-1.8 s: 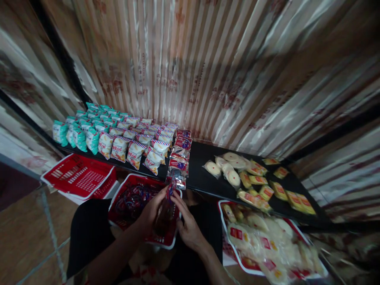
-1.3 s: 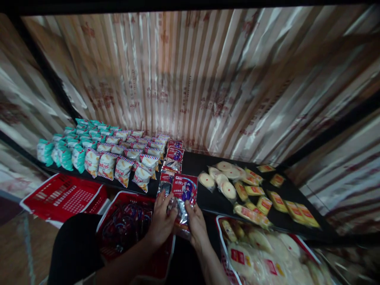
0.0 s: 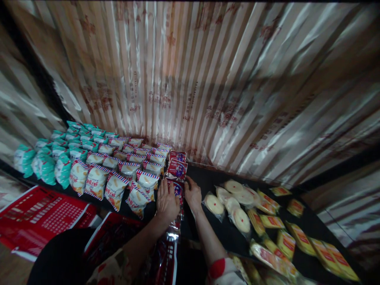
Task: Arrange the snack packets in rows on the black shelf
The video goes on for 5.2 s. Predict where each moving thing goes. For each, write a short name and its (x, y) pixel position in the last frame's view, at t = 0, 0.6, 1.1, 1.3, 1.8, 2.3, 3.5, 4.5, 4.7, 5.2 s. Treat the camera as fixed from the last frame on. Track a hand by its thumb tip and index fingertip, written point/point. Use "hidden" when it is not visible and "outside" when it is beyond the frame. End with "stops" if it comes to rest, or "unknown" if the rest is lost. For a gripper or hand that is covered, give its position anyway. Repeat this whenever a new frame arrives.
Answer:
red and silver snack packet: (177, 193) (178, 193) (170, 198) (170, 198) (170, 198) (170, 198) (170, 198) hidden hidden hidden
red and silver snack packet: hidden hidden hidden hidden (142, 250) (135, 257) (173, 248) (171, 194) stops
left hand: (175, 196)/(172, 182) (176, 189)/(172, 178) (177, 238)/(186, 227) outside/(158, 280) (118, 260)/(121, 254) (122, 249)/(122, 248) (158, 264)/(159, 264) (161, 214)/(161, 200) (160, 216)/(163, 203) (162, 226)/(164, 208)
right hand: (187, 182)/(186, 176) (185, 173)/(184, 169) (191, 203)/(191, 195) (162, 254)/(159, 249) (125, 269)/(116, 266) (128, 255)/(125, 250) (183, 249)/(188, 228) (180, 193)/(179, 185) stops

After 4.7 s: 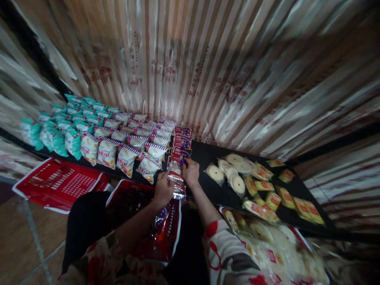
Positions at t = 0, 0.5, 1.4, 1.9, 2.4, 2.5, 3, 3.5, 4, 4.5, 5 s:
red and silver snack packet: hidden hidden hidden (151, 210) (150, 211) (150, 211) (151, 213) (173, 204) (207, 187) (190, 166) (181, 152)
left hand: (169, 181)/(171, 172) (172, 188)/(173, 175) (150, 208)/(153, 205) (152, 219)/(154, 216) (146, 219)/(149, 216) (145, 219)/(148, 215) (145, 227)/(147, 226) (157, 224)/(154, 227) (176, 217)/(180, 204) (172, 203)/(182, 192) (178, 185)/(182, 171)
right hand: (185, 165)/(183, 158) (184, 165)/(183, 159) (167, 185)/(163, 180) unknown

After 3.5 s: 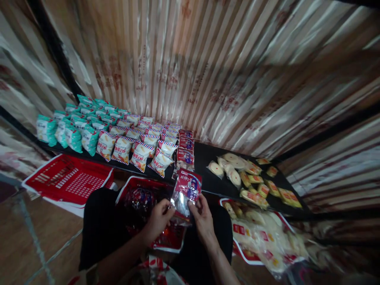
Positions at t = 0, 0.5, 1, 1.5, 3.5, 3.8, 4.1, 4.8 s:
red and silver snack packet: (185, 193) (213, 178) (196, 162) (187, 151) stops
red and silver snack packet: hidden hidden hidden hidden (158, 204) (162, 205) (175, 211) (208, 198)
left hand: (176, 207)/(172, 211) (190, 201)/(193, 192) (186, 191)/(194, 182) (188, 177)/(191, 166) (146, 212)/(148, 212) (153, 211)/(155, 213) (165, 209)/(166, 207) (191, 190)/(190, 190)
right hand: (190, 201)/(194, 192) (219, 181)/(224, 175) (202, 162)/(206, 155) (191, 154)/(195, 148) (156, 223)/(153, 217) (167, 214)/(166, 218) (185, 203)/(184, 209) (223, 190)/(219, 189)

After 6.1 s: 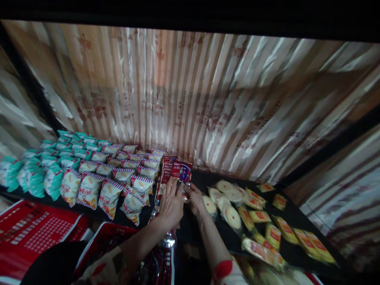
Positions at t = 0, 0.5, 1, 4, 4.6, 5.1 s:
red and silver snack packet: (181, 177) (172, 163) stops
red and silver snack packet: hidden hidden hidden outside (139, 282) (177, 227)
left hand: (180, 198)/(183, 186) (176, 185)/(173, 176) (175, 184)/(171, 175) outside/(132, 269) (138, 282)/(143, 271) (165, 234)/(165, 216)
right hand: (184, 186)/(184, 184) (177, 169)/(177, 163) (173, 168)/(173, 163) (136, 278)/(129, 274) (164, 254)/(165, 231) (180, 226)/(184, 215)

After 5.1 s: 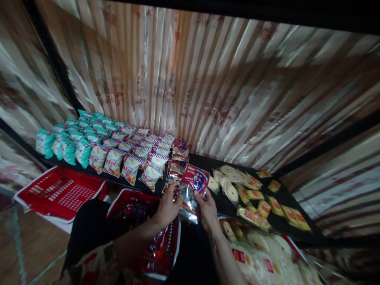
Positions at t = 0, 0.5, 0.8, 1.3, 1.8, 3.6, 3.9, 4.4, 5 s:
red and silver snack packet: (192, 191) (185, 160) (182, 154) (181, 156) (180, 155) (180, 154) (180, 154) (180, 154) hidden
red and silver snack packet: hidden hidden hidden hidden hidden (142, 222) (152, 221) (184, 194) (182, 167)
left hand: (180, 197)/(180, 185) (181, 179)/(185, 168) (180, 175)/(182, 165) (181, 176)/(182, 166) (180, 176)/(183, 169) (139, 223)/(137, 225) (144, 229)/(142, 229) (178, 200)/(175, 186) (178, 175)/(177, 166)
right hand: (194, 191)/(196, 186) (189, 158)/(191, 156) (186, 156)/(190, 150) (182, 158)/(185, 153) (183, 158)/(185, 153) (145, 232)/(147, 234) (159, 233)/(163, 223) (192, 196)/(193, 192) (187, 170)/(190, 166)

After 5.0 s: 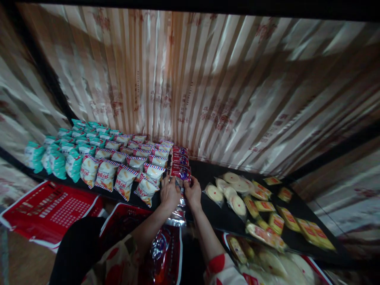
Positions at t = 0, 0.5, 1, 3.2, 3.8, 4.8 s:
red and silver snack packet: hidden hidden hidden (141, 245) (156, 244) (178, 222)
left hand: (176, 187)/(175, 177) (176, 190)/(173, 179) (176, 189)/(172, 178) (129, 251)/(136, 249) (148, 227)/(156, 213) (176, 233)/(177, 221)
right hand: (186, 180)/(189, 176) (181, 180)/(185, 174) (181, 180)/(184, 173) (137, 251)/(138, 243) (163, 252)/(160, 245) (196, 232)/(200, 220)

